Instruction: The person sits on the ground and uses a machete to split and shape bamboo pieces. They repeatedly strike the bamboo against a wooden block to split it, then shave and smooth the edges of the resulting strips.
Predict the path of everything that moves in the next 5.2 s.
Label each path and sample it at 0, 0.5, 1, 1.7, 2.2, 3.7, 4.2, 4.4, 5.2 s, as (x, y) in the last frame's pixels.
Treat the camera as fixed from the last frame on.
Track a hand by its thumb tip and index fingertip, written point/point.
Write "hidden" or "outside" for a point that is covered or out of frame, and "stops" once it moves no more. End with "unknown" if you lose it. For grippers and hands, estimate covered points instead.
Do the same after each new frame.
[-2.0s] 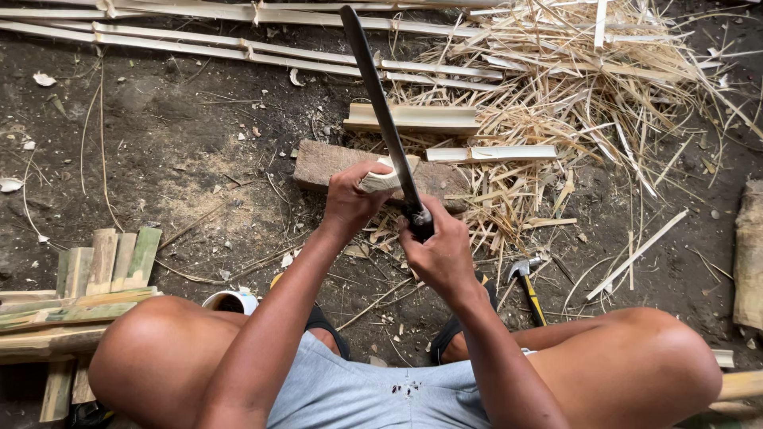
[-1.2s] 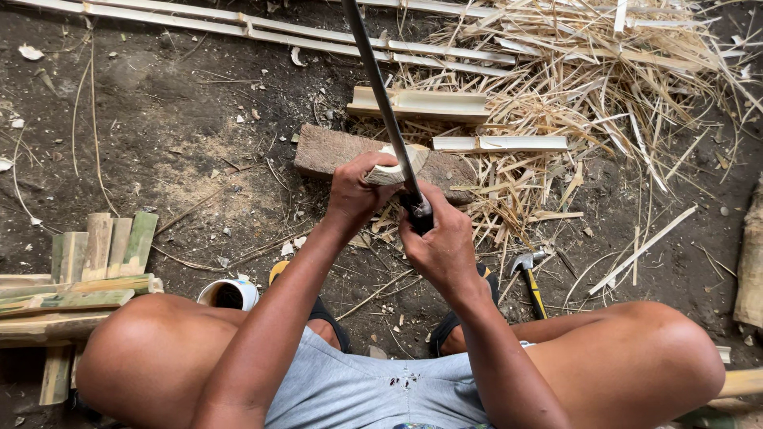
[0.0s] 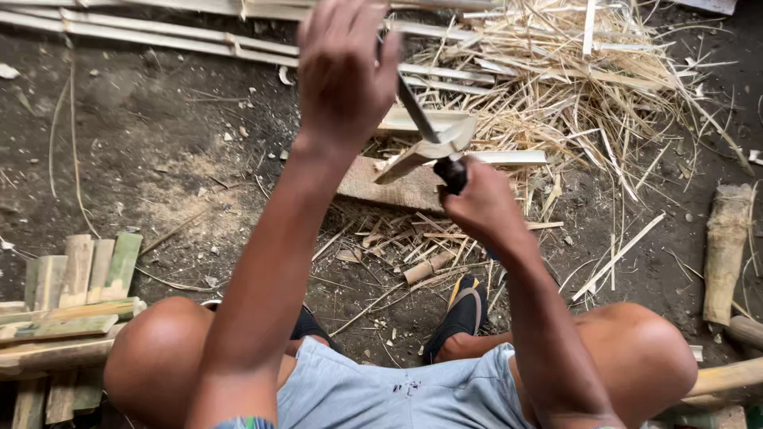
machete: (420, 119) (411, 101) (402, 125) (408, 99) (391, 99) (428, 197) (426, 203) (412, 191) (412, 191)
pale split bamboo piece: (423, 149) (417, 146) (422, 153) (478, 152) (467, 127) (416, 90) (407, 83) (406, 89) (370, 124)
pale bamboo strip with node: (503, 157) (503, 157) (503, 157) (503, 157) (503, 157) (503, 157) (503, 157) (503, 157) (454, 163)
left hand: (399, 33)/(384, 21) (392, 58)/(388, 42) (384, 198)/(367, 127) (468, 171)/(443, 112) (458, 154)/(428, 103) (382, 132)/(384, 126) (407, 143)/(381, 127) (402, 124)/(393, 127) (362, 187)/(351, 181)
right hand: (448, 196)/(452, 188) (437, 176)/(446, 167) (418, 197)/(425, 195) (404, 208)/(412, 212) (396, 195)/(407, 185) (474, 234)/(477, 224) (449, 245)/(455, 217) (469, 196)/(472, 172) (492, 186)/(495, 165)

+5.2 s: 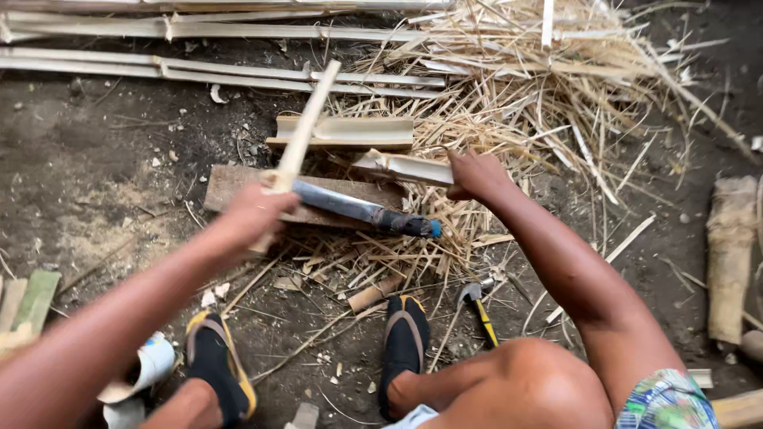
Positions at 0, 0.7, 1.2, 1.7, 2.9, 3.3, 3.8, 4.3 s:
machete: (355, 210) (355, 210) (355, 210) (355, 210) (393, 150) (297, 180) (281, 183) (282, 184)
pale split bamboo piece: (300, 137) (126, 174) (124, 161) (125, 212) stops
pale bamboo strip with node: (411, 169) (179, 186) (139, 193) stops
wide half-round bamboo piece: (346, 132) (346, 132) (346, 132) (306, 126) (329, 223) (300, 224) (306, 225) (308, 223)
left hand: (300, 204)/(294, 196) (192, 218)/(184, 218) (221, 218)/(196, 209) (283, 159)/(258, 142) (355, 239)/(315, 199) (336, 238)/(285, 204) stops
right hand: (460, 189)/(463, 166) (200, 242)/(220, 221) (322, 148)/(320, 130) (355, 153)/(353, 152) (391, 258)/(404, 245) (337, 297)/(338, 259) (325, 293)/(321, 253) (327, 295)/(322, 250)

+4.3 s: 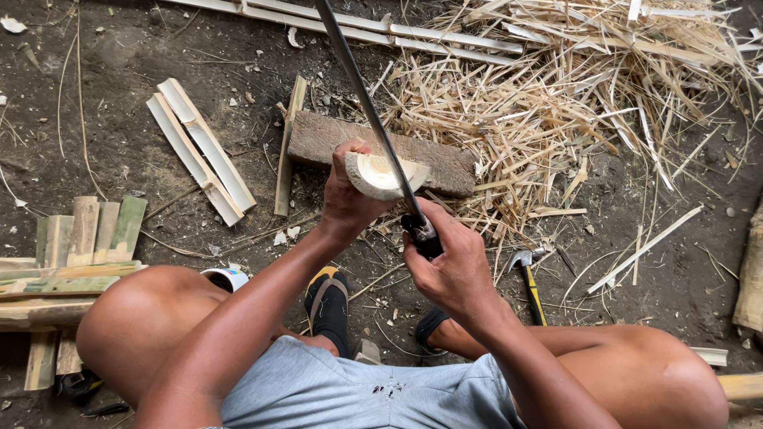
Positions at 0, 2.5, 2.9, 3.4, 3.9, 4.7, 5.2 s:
machete: (377, 129) (574, 68) (475, 96) (464, 133) (435, 245) (412, 160) (417, 167)
wide half-round bamboo piece: (384, 175) (538, 108) (453, 130) (436, 122) (414, 266) (409, 243) (413, 224)
right hand: (408, 242)/(409, 198) (579, 200)/(594, 151) (507, 181)/(519, 164) (484, 174)/(492, 167) (450, 215)/(448, 204) (426, 215)/(434, 207) (440, 230)/(445, 217)

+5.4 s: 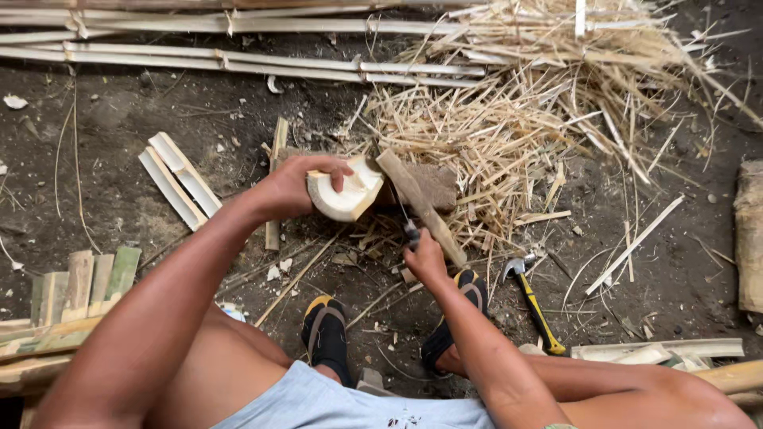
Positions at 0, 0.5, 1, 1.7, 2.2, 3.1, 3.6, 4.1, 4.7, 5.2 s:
machete: (405, 218) (442, 131) (377, 125) (377, 128) (384, 129) (386, 91) (365, 124) (429, 94) (384, 119) (392, 185)
wide half-round bamboo piece: (346, 191) (387, 170) (385, 176) (384, 172) (384, 172) (373, 141) (364, 155) (424, 133) (393, 136) (373, 123)
left hand: (339, 206)/(343, 190) (389, 186)/(388, 173) (384, 188)/(389, 175) (385, 185)/(387, 175) (389, 181)/(387, 169) (327, 156)/(315, 161) (357, 30)/(327, 60) outside/(359, 2) (390, 26)/(356, 49) (413, 124)/(395, 77)
right hand: (408, 247)/(418, 235) (427, 217)/(438, 201) (394, 219)/(396, 190) (393, 217)/(396, 183) (395, 214)/(399, 191) (416, 175)/(424, 170) (404, 171)/(420, 185) (473, 195)/(470, 167) (421, 198)/(424, 188) (397, 208)/(403, 199)

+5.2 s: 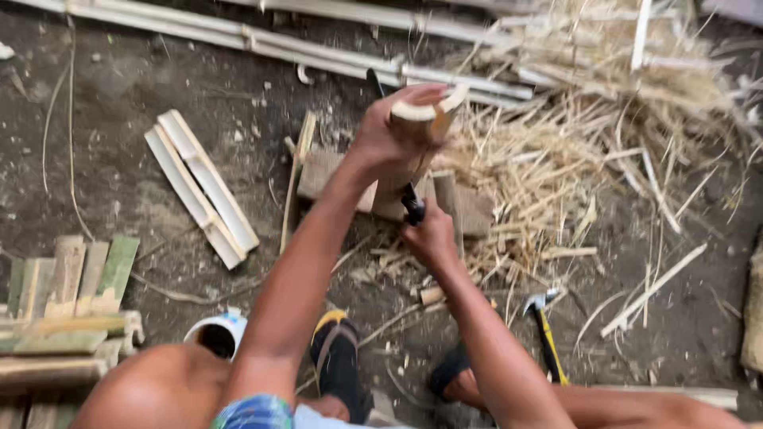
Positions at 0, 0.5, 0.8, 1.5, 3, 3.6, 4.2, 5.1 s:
machete: (405, 191) (401, 179) (508, 175) (503, 197) (503, 197) (503, 197) (503, 197) (505, 187)
pale split bamboo piece: (193, 198) (193, 198) (193, 198) (193, 198) (125, 207) (145, 220) (178, 239) (178, 239)
narrow greenish bamboo strip: (298, 179) (298, 179) (298, 179) (298, 179) (245, 159) (257, 161) (297, 147) (421, 199)
wide half-round bamboo piece: (411, 137) (358, 158) (363, 164) hidden hidden hidden hidden hidden
brown bamboo strip: (448, 209) (448, 209) (448, 209) (432, 230) (174, 235) (144, 185) (201, 212) (201, 212)
narrow white bamboo strip: hidden (483, 152) (483, 152) (468, 163) (175, 207) (171, 193) (229, 232) (229, 232)
left hand: (452, 142)/(438, 86) (387, 127)/(365, 111) (373, 196)/(338, 179) (442, 245)/(408, 240) (147, 211)/(144, 213) (187, 218)/(157, 216) (292, 221)/(278, 216) (385, 182)/(377, 167)
right hand: (411, 219)/(418, 210) (404, 239)/(409, 240) (475, 232)/(488, 233) (450, 221)/(453, 214) (209, 229)/(221, 225) (212, 253)/(217, 227) (440, 236)/(441, 233) (483, 236)/(485, 240)

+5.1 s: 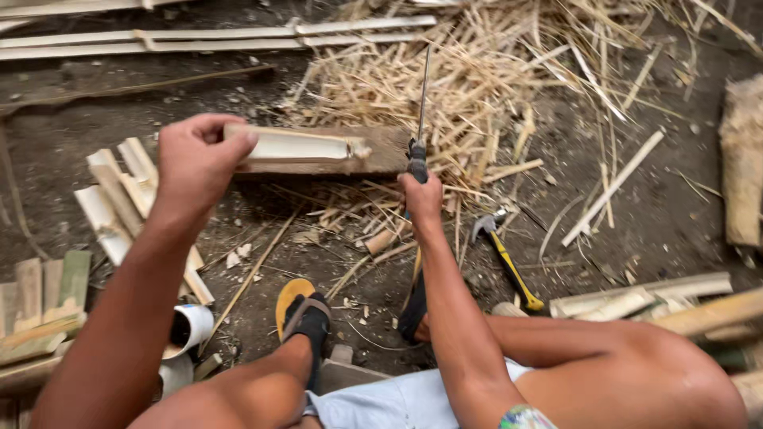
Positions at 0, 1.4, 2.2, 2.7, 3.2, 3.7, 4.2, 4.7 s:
machete: (421, 125) (277, 150) (278, 100) (285, 106) (301, 174) (218, 176) (198, 184) (219, 188)
narrow greenish bamboo strip: (298, 147) (212, 142) (211, 154) (216, 153) (215, 161) (214, 170) (214, 170) (206, 161)
left hand: (250, 136)/(244, 124) (175, 124)/(176, 116) (176, 153)/(163, 145) (188, 153)/(173, 142) (180, 159)/(168, 149) (203, 205)/(187, 204) (198, 198)/(184, 194) (183, 195)/(164, 188)
right hand: (403, 177)/(409, 181) (300, 207)/(307, 188) (276, 194)/(286, 183) (287, 199)/(300, 185) (317, 216)/(328, 209) (277, 236)/(281, 225) (287, 251)/(286, 231) (287, 236)/(292, 222)

